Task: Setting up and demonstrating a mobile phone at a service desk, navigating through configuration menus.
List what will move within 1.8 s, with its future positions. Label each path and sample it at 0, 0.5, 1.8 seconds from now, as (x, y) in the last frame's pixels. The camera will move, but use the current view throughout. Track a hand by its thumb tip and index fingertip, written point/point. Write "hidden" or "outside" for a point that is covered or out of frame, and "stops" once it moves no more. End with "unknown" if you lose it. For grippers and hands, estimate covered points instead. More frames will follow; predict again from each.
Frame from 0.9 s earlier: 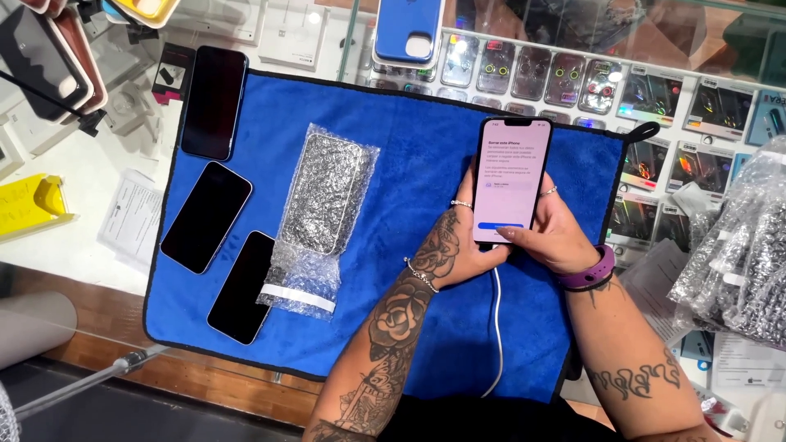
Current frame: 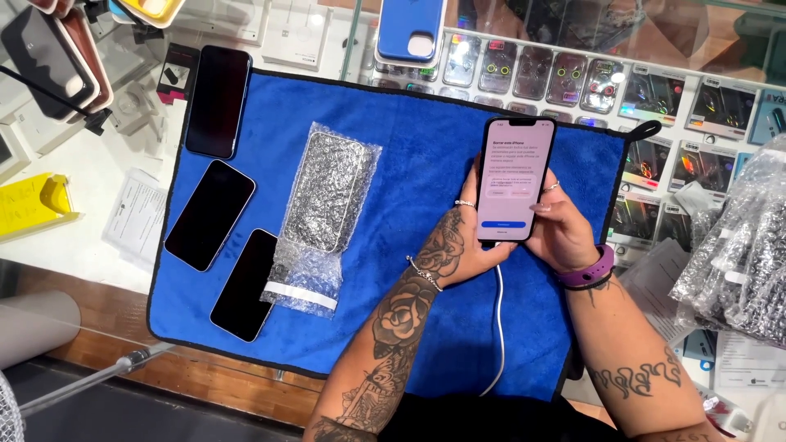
smartphone with lit screen and white cable: (515, 179) (504, 171) (541, 183)
left hand: (517, 243)/(478, 156) (514, 251)/(494, 165) (541, 256)/(530, 217)
right hand: (534, 205)/(521, 157) (555, 218)/(504, 155) (551, 198)/(527, 170)

